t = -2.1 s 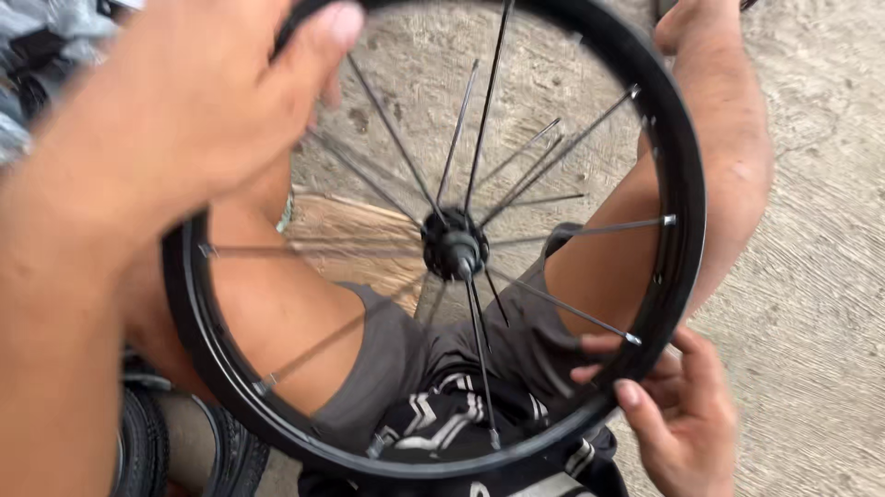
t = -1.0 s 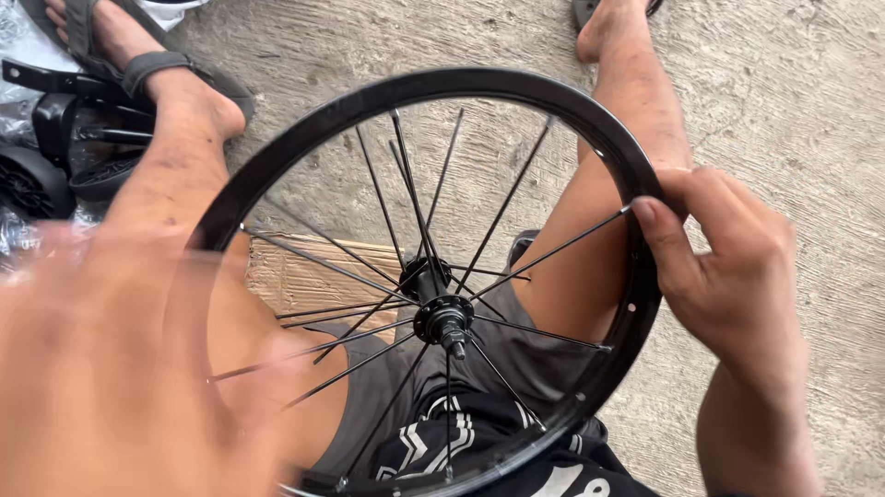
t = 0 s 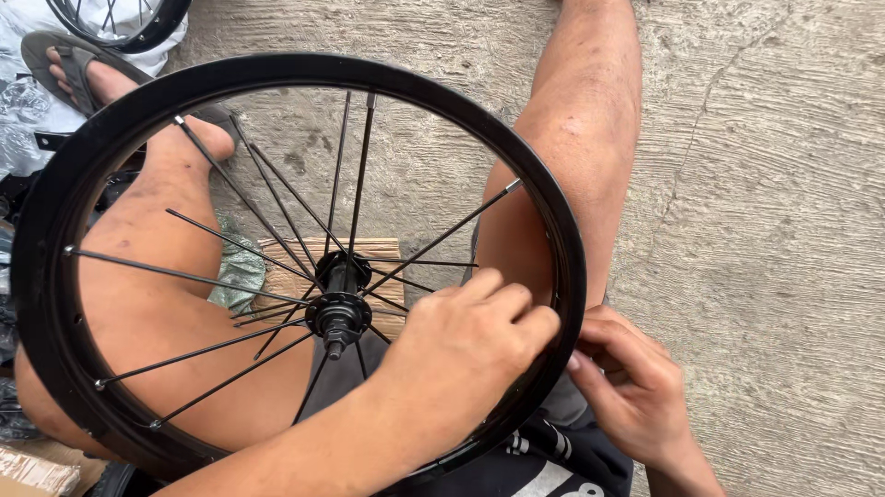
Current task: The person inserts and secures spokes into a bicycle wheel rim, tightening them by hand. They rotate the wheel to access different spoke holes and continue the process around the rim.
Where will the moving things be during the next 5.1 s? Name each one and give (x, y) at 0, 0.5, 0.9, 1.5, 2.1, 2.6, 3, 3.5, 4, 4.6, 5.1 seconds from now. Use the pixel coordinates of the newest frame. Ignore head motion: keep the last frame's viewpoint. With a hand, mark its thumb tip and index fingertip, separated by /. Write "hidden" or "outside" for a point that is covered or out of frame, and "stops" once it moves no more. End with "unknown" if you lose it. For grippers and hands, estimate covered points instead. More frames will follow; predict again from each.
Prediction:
black spoked bicycle wheel: (340, 297) (346, 295) (355, 289) (364, 286) (371, 285) (370, 285) (371, 285) (373, 286) (376, 285) (385, 279) (379, 285)
left hand: (528, 351)/(527, 334) (525, 347)/(522, 331) (540, 342)/(540, 320) (547, 338)/(545, 315) (558, 339)/(549, 324) (560, 343)/(548, 316) (563, 337)/(560, 306) (567, 345)/(554, 321) (567, 339)/(549, 331) (558, 343)/(552, 327) (576, 310)/(552, 299)
right hand: (567, 353)/(564, 331) (560, 344)/(565, 325) (565, 339)/(575, 319) (575, 332)/(584, 314) (580, 331)/(595, 309) (581, 327)/(595, 309) (581, 327)/(597, 308) (586, 327)/(600, 309) (584, 329)/(600, 309) (591, 330)/(608, 312) (632, 272)/(645, 263)

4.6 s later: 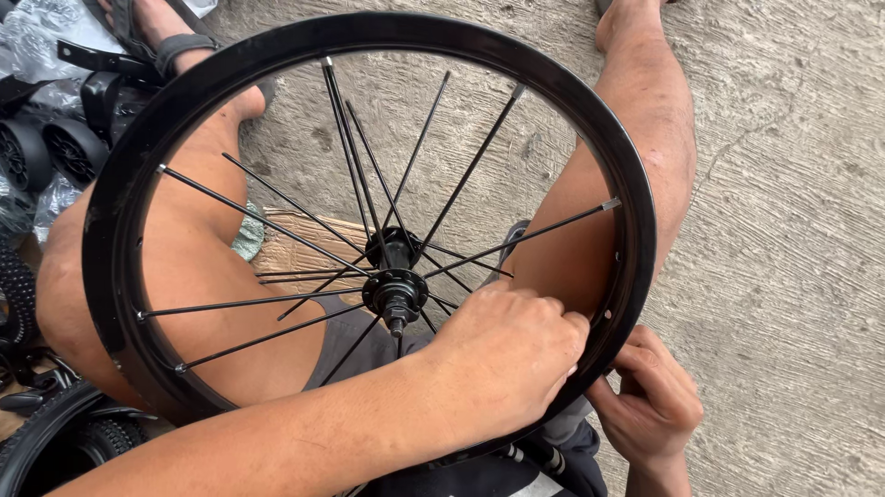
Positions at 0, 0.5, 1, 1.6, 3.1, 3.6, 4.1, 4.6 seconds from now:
left hand: (555, 360)/(551, 345) (588, 330)/(567, 316) (588, 330)/(577, 324) (590, 330)/(579, 322) (602, 323)/(591, 321) stops
right hand: (579, 356)/(598, 341) (631, 307)/(645, 300) (619, 326)/(635, 302) (614, 325)/(628, 309) (615, 330)/(634, 306) stops

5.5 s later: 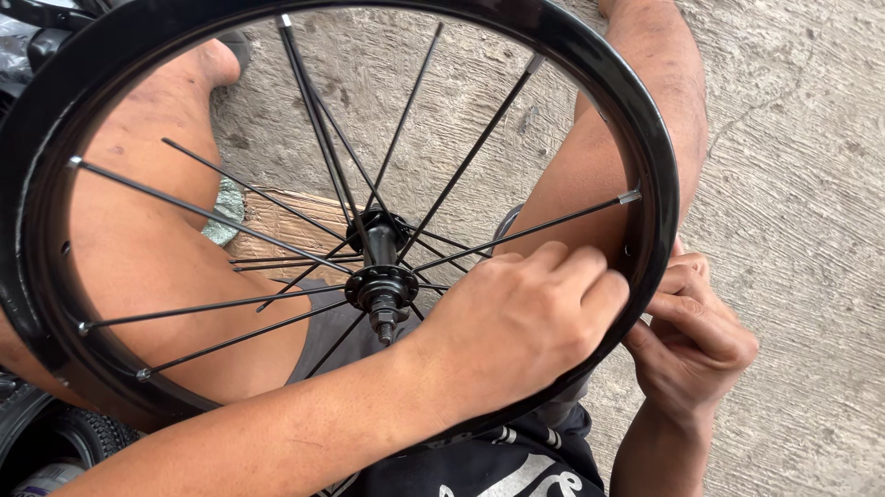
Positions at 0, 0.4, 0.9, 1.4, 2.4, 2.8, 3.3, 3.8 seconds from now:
black spoked bicycle wheel: (380, 262) (387, 261) (383, 248) (405, 244) (390, 220) (382, 218) stops
left hand: (590, 311)/(584, 304) (604, 326)/(586, 304) (552, 275)/(545, 258) (560, 215)/(572, 115) (584, 340)/(576, 319) (584, 342)/(575, 317) (586, 332)/(572, 308) (595, 320)/(584, 295)
right hand: (606, 317)/(628, 289) (628, 312)/(638, 290) (607, 314)/(652, 247) (677, 202)/(688, 84) (643, 319)/(654, 292) (597, 332)/(617, 312) (591, 318)/(612, 299) (594, 315)/(616, 298)

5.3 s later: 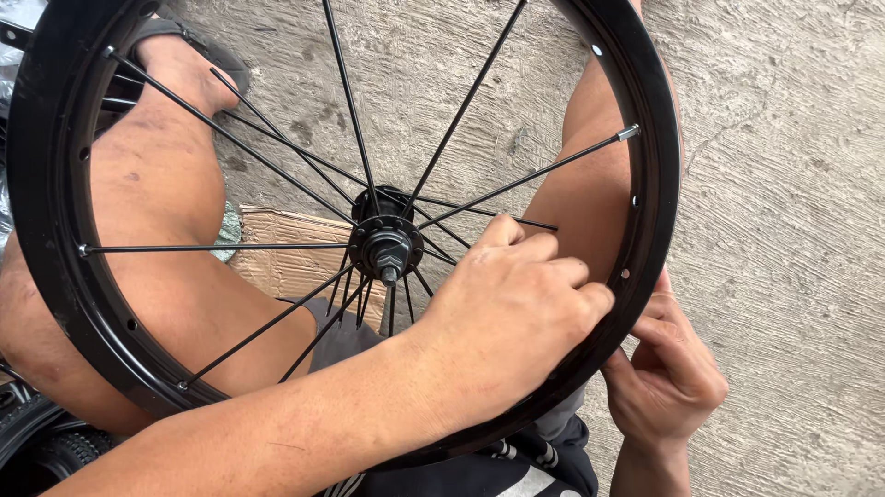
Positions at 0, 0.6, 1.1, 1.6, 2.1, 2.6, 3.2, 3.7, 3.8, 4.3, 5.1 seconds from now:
left hand: (582, 328)/(571, 315) (600, 284)/(581, 271) (608, 285)/(599, 271) (610, 279)/(598, 276) (619, 277)/(604, 275) (615, 282)/(605, 277) (612, 278)/(601, 278) (609, 283)/(599, 280) (611, 282)/(600, 279) (615, 282)/(607, 277) (619, 279)/(603, 287)
right hand: (586, 325)/(606, 306) (644, 267)/(664, 257) (629, 266)/(656, 246) (629, 271)/(656, 251) (638, 271)/(658, 256) (646, 280)/(658, 259) (643, 287)/(655, 260) (638, 288)/(648, 265) (637, 285)/(647, 265) stops

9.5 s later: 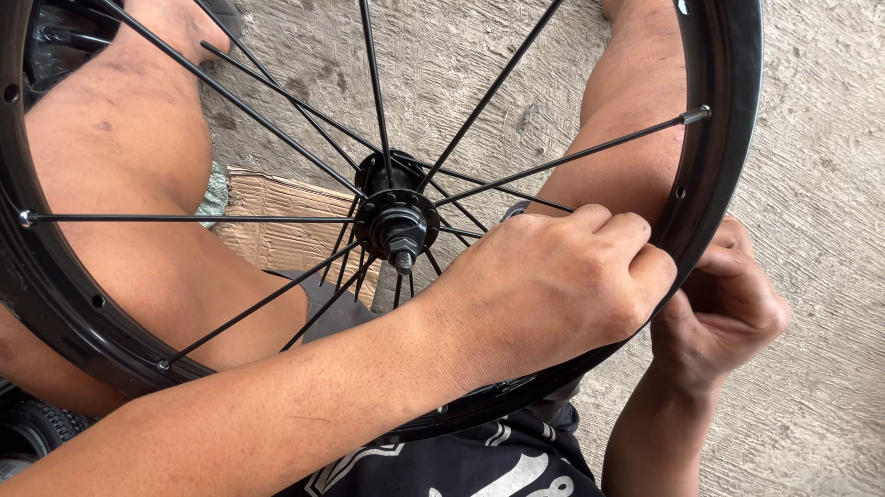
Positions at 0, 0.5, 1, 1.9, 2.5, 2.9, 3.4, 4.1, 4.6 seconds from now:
left hand: (627, 267)/(609, 274) (621, 263)/(606, 270) (617, 262)/(602, 269) (634, 267)/(610, 273) (629, 277)/(607, 280) (628, 278)/(613, 278) (621, 274)/(608, 275) (617, 286)/(607, 278) (619, 272)/(602, 274)
right hand: (659, 278)/(672, 252) (663, 277)/(675, 255) (667, 280)/(674, 265) (664, 281)/(675, 265) (648, 278)/(672, 270) (647, 271)/(670, 263) (657, 276)/(668, 264) stops

